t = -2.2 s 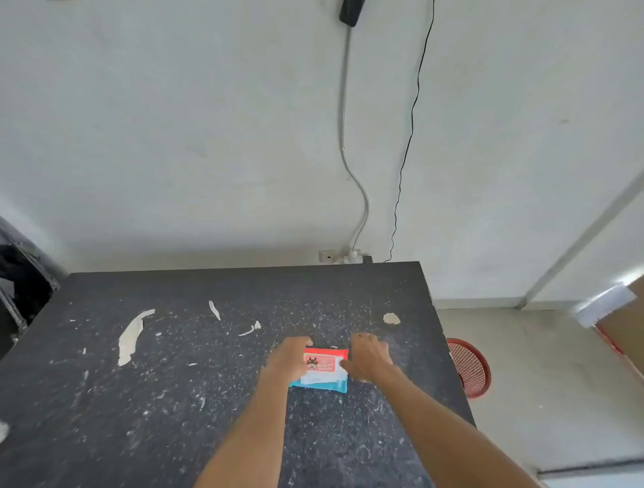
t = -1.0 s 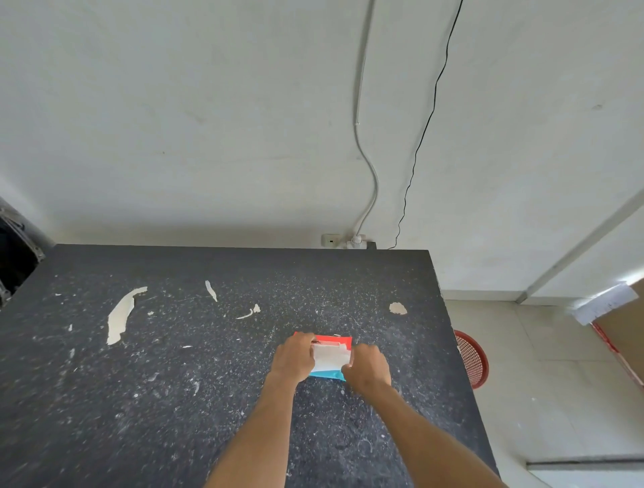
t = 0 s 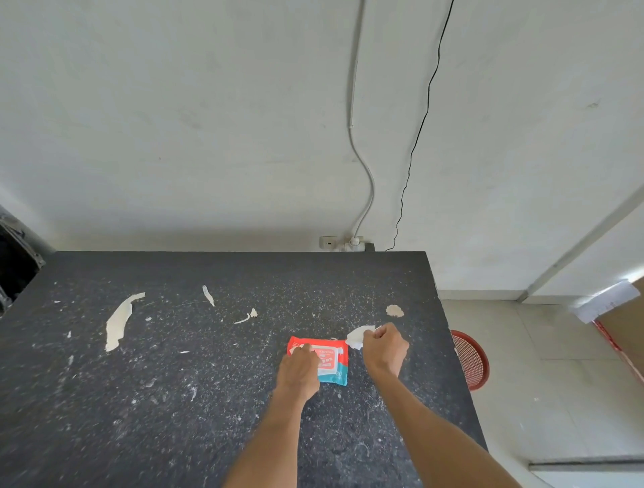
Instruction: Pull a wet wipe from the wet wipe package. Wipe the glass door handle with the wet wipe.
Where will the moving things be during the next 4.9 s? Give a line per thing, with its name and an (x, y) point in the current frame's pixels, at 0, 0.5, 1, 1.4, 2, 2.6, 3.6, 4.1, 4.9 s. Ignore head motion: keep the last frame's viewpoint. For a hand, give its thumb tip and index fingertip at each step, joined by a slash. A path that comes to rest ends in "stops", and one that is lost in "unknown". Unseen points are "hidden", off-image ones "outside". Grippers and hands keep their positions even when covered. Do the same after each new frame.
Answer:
white wet wipe: (359, 336) (355, 329) (345, 313) (416, 295) outside hidden hidden hidden hidden
left hand: (309, 371)/(313, 355) (310, 383)/(319, 362) (340, 300)/(340, 306) (400, 290)/(415, 290) outside unknown
right hand: (373, 335)/(372, 339) (364, 327)/(366, 334) (359, 309)/(360, 314) (434, 284)/(442, 268) outside unknown

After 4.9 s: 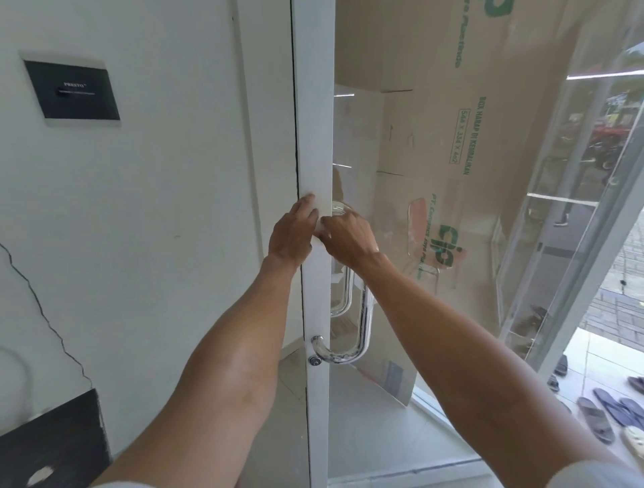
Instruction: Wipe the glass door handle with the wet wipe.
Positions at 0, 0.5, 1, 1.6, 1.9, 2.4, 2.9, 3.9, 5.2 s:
white wet wipe: (321, 230) (318, 228) (321, 230) (353, 235) (328, 230) (360, 236) (370, 248) (367, 241) (368, 243)
left hand: (298, 235)/(311, 219) (299, 240)/(311, 211) (301, 241)/(319, 220) (305, 245)/(321, 230) (303, 247)/(321, 224) (312, 246)/(326, 235) (315, 248)/(326, 234) (317, 248)/(328, 238) (320, 246)/(328, 230)
right hand: (331, 230)/(334, 238) (319, 232)/(329, 229) (332, 235)/(328, 236) (357, 241)/(358, 235) (345, 242)/(336, 236) (362, 245)/(365, 238) (365, 254)/(376, 251) (359, 246)/(367, 246) (357, 245)/(366, 254)

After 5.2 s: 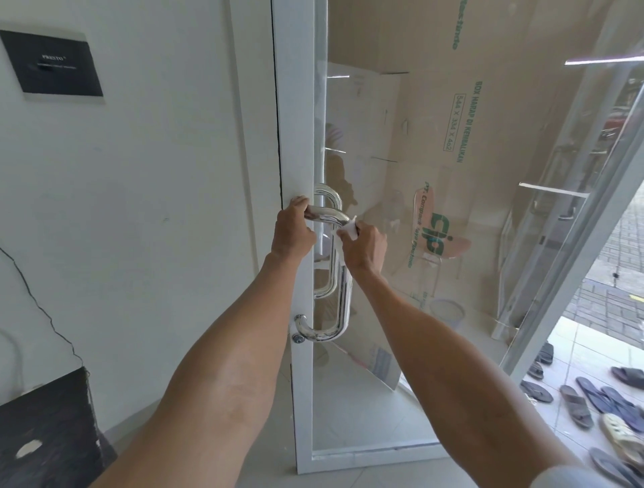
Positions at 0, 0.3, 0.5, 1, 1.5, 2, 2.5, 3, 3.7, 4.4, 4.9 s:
white wet wipe: (349, 229) (347, 259) (346, 270) (343, 278) (344, 263) (349, 253) (346, 255) (334, 289) (350, 274) (349, 256) (349, 253)
left hand: (299, 231)/(308, 215) (298, 228)/(305, 202) (297, 228)/(305, 201) (297, 226)/(305, 202) (298, 225)/(304, 200) (298, 226)/(308, 204) (298, 227)/(308, 208) (299, 229)/(305, 202) (298, 229)/(305, 206) stops
right hand: (338, 231)/(347, 241) (340, 261)/(347, 268) (339, 270)/(346, 280) (339, 276)/(347, 284) (341, 260)/(349, 274) (344, 250)/(350, 254) (350, 259)/(353, 247) (316, 285)/(354, 277) (337, 283)/(342, 272) (327, 275)/(350, 246) (329, 274)/(359, 239)

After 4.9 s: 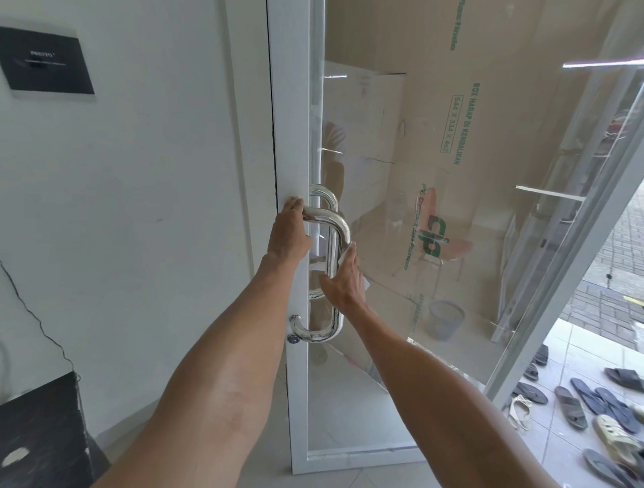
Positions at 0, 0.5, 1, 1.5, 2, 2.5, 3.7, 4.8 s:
white wet wipe: (345, 257) (341, 235) (312, 218) (329, 219) (337, 217) (307, 211) (297, 222) (294, 220)
left hand: (294, 233)/(299, 213) (295, 234)/(299, 203) (306, 236)/(301, 200) (317, 220)/(316, 208) (314, 235)/(322, 199) (305, 245)/(298, 199) (297, 202)/(300, 208) (280, 190)/(297, 200)
right hand: (325, 279)/(355, 243) (331, 263)/(352, 221) (312, 240)/(318, 197) (330, 239)/(347, 215) (345, 242)/(347, 233) stops

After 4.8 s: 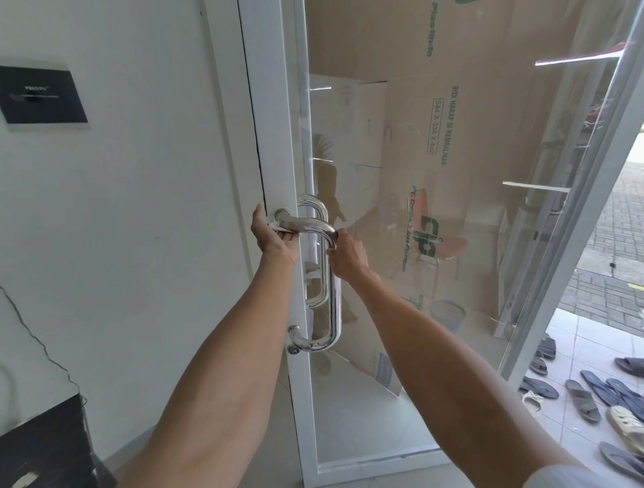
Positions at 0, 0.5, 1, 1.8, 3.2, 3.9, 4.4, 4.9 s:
white wet wipe: (282, 229) (285, 217) (297, 209) (306, 223) (332, 230) (335, 246) (331, 292) (334, 283)
left hand: (266, 202)/(284, 211) (282, 195)/(292, 205) (311, 228)/(286, 199) (290, 240)/(302, 210) (297, 230)/(303, 230) (298, 231)/(305, 223) (294, 234)/(303, 225) (294, 237)/(302, 216)
right hand: (329, 249)/(336, 243) (330, 248)/(335, 244) (330, 250)/(335, 244) (330, 249)/(335, 244) (328, 235)/(332, 228) (330, 254)/(333, 254) (334, 293)/(334, 298) (330, 284)/(335, 286)

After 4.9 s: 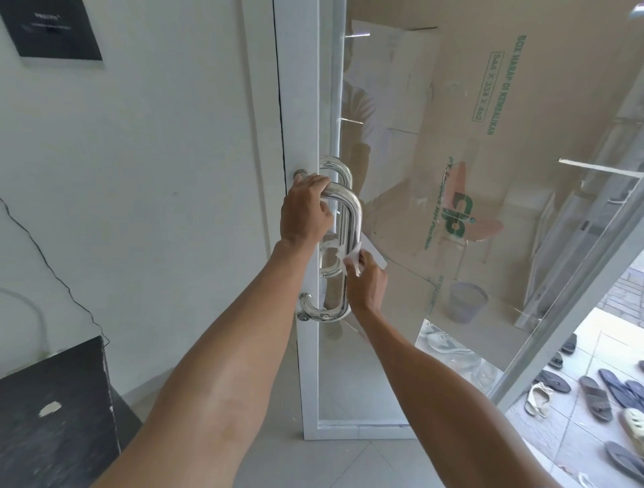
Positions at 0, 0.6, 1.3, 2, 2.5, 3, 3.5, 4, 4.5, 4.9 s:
white wet wipe: (352, 259) (355, 280) (338, 325) (335, 343) (343, 330) (330, 328) (344, 321) (344, 322) (332, 313) (307, 307)
left hand: (313, 205)/(325, 181) (316, 212)/(326, 184) (317, 216)/(327, 186) (312, 264)/(320, 223) (352, 340)/(347, 323) (321, 337)/(323, 336) (339, 324)/(338, 320) (342, 324)/(340, 321) (339, 354)/(333, 309) (315, 343)/(311, 304)
right hand: (349, 260)/(353, 262) (348, 278)/(353, 280) (340, 317)/(345, 326) (339, 329)/(345, 339) (348, 316)/(347, 334) (358, 306)/(367, 308) (348, 274)/(357, 281) stops

